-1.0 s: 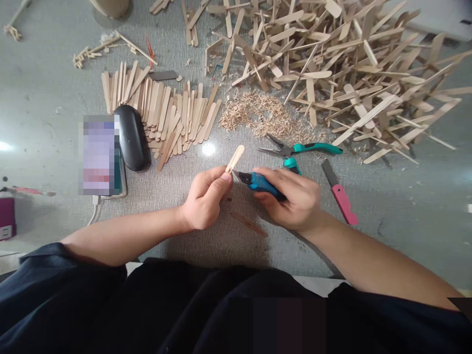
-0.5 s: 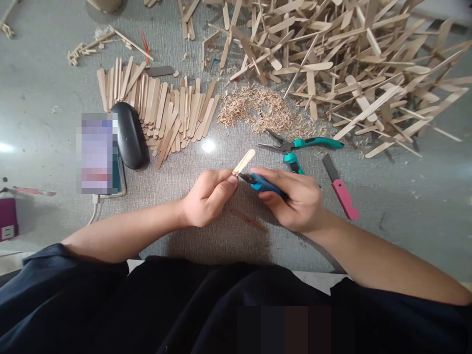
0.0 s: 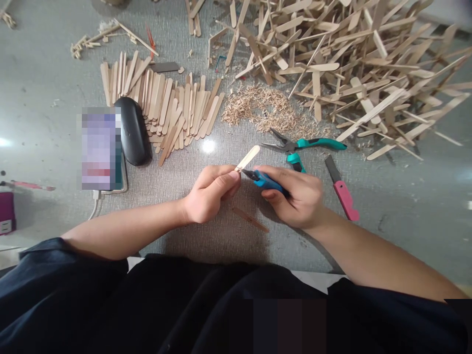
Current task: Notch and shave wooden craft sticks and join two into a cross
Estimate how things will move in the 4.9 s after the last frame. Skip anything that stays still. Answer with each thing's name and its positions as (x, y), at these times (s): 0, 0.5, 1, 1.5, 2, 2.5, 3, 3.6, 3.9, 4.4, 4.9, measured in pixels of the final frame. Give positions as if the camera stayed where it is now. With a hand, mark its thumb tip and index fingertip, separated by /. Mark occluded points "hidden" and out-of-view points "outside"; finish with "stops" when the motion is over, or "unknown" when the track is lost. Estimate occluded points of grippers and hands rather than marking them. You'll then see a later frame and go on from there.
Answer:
pale notched craft stick: (243, 163) (243, 154) (241, 152) (241, 154) (245, 156) (246, 157) (242, 154) stops
blue utility knife: (266, 181) (272, 176) (271, 177) (271, 176) (273, 177) (273, 177) (272, 178) (273, 175) (275, 172) (272, 177) (272, 178)
left hand: (246, 168)/(222, 196) (244, 158)/(245, 177) (244, 156)/(245, 177) (241, 157)/(245, 177) (249, 167)/(243, 184) (253, 167)/(244, 185) (245, 157)/(242, 179) (244, 158)/(242, 179) (243, 157)/(239, 180) stops
right hand: (258, 193)/(247, 170) (262, 187)/(253, 167) (260, 187)/(252, 168) (259, 186)/(252, 167) (261, 186)/(252, 165) (266, 186)/(254, 185) (272, 184)/(275, 200) (265, 184)/(256, 190) (270, 182)/(275, 199) (266, 185)/(252, 185) (260, 187)/(249, 177)

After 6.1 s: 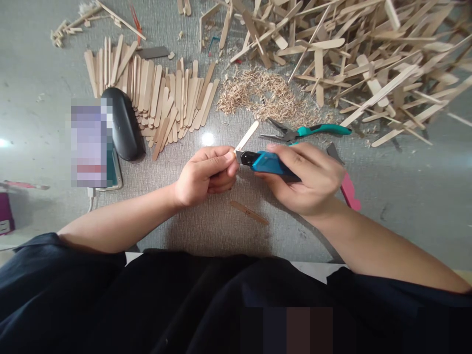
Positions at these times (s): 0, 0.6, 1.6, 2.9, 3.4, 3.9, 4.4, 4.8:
pale notched craft stick: (240, 146) (234, 143) (235, 144) (241, 151) (236, 143) (239, 147) (245, 157) (239, 148)
blue utility knife: (271, 164) (272, 163) (271, 166) (269, 171) (276, 174) (268, 170) stops
left hand: (245, 147)/(227, 176) (240, 145)/(224, 173) (239, 146)/(220, 175) (244, 151)/(216, 180) (240, 145)/(217, 175) (241, 146)/(217, 178) (247, 158)/(219, 186) (240, 149)/(216, 180)
right hand: (254, 172)/(260, 148) (258, 172)/(266, 147) (255, 175)/(258, 148) (259, 182)/(253, 154) (263, 186)/(254, 155) (257, 182)/(251, 156) stops

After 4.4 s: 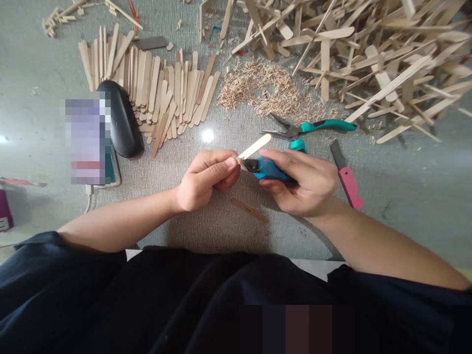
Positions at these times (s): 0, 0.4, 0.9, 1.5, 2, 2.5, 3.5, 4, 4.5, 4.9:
pale notched craft stick: (247, 153) (240, 144) (241, 147) (234, 137) (236, 138) (236, 138) (241, 146) (251, 160) (254, 167) (242, 147)
left hand: (249, 154)/(219, 183) (242, 145)/(217, 177) (240, 154)/(219, 181) (234, 142)/(228, 170) (238, 150)/(235, 168) (237, 150)/(237, 164) (247, 161)/(229, 184) (252, 172)/(228, 194) (253, 178)/(229, 199) (237, 154)/(227, 184)
right hand: (258, 182)/(252, 155) (259, 179)/(254, 153) (257, 178)/(252, 155) (256, 172)/(255, 150) (255, 171)/(255, 150) (256, 172)/(254, 151) (258, 181)/(252, 155) (262, 188)/(252, 155) (262, 190)/(252, 159) (262, 182)/(255, 155)

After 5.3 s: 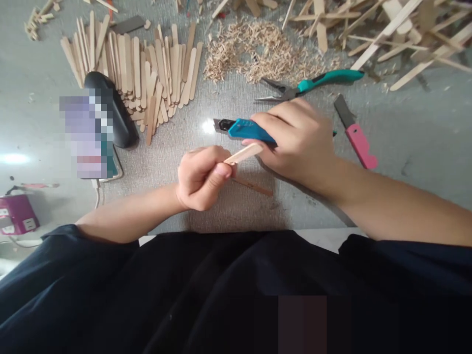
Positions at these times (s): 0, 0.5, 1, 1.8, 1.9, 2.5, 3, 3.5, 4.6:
pale notched craft stick: (235, 158) (257, 144) (220, 115) (235, 121) (235, 122) (251, 135) (261, 142) (219, 109) (251, 134)
blue utility knife: (250, 131) (261, 131) stops
darker notched craft stick: (253, 186) (253, 186) (245, 156) (254, 135) (255, 137) (246, 144) (244, 146) hidden (251, 145)
left hand: (223, 160)/(229, 172) (246, 155)/(252, 154) (218, 109)/(216, 133) (242, 123)/(229, 148) (245, 126)/(231, 151) (259, 136)/(240, 159) (266, 144)/(242, 163) (210, 107)/(220, 130) (255, 142)/(243, 156)
right hand: (240, 141)/(246, 124) (266, 179)/(269, 186) (254, 154)/(264, 154) (266, 134)/(268, 145) (265, 136)/(266, 147) (255, 151)/(257, 155) (254, 152)/(253, 155) unknown

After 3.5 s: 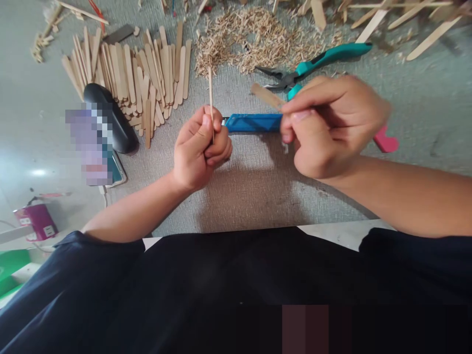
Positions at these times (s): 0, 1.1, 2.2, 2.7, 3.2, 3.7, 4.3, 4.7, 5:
pale notched craft stick: (212, 104) (245, 125) (245, 122) (247, 123) (247, 125) (177, 100) (215, 114) (212, 108) (221, 115)
darker notched craft stick: hidden (244, 136) (242, 131) (240, 134) (245, 134) (244, 138) (232, 153) stops
left hand: (203, 103)/(215, 125) (248, 132)/(241, 150) (248, 120)/(238, 146) (248, 126)/(241, 149) (247, 128)/(237, 151) (175, 105)/(193, 118) (207, 124)/(215, 137) (214, 122)/(219, 137) (219, 119)/(221, 144)

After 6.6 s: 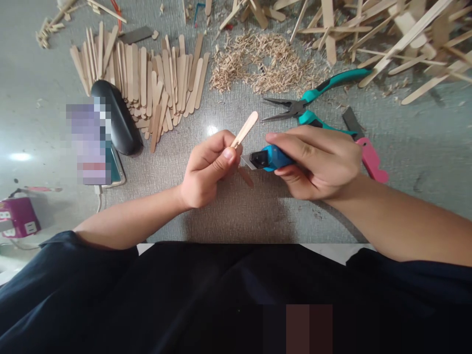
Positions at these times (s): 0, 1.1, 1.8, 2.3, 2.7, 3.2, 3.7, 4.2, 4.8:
pale notched craft stick: (240, 138) (239, 139) (242, 142) (240, 137) (242, 140) (240, 136) (244, 146) (240, 142) (234, 129)
left hand: (243, 155)/(230, 169) (238, 146)/(230, 168) (240, 152)/(236, 171) (240, 146)/(231, 166) (239, 148)/(232, 167) (243, 145)/(233, 162) (246, 163)/(237, 173) (239, 158)/(231, 171) (237, 141)/(232, 159)
right hand: (269, 176)/(259, 137) (268, 170)/(261, 130) (265, 169)/(253, 134) (271, 168)/(258, 132) (267, 170)/(257, 134) (265, 167)/(255, 132) (266, 171)/(253, 135) (267, 170)/(256, 131) (272, 167)/(254, 137)

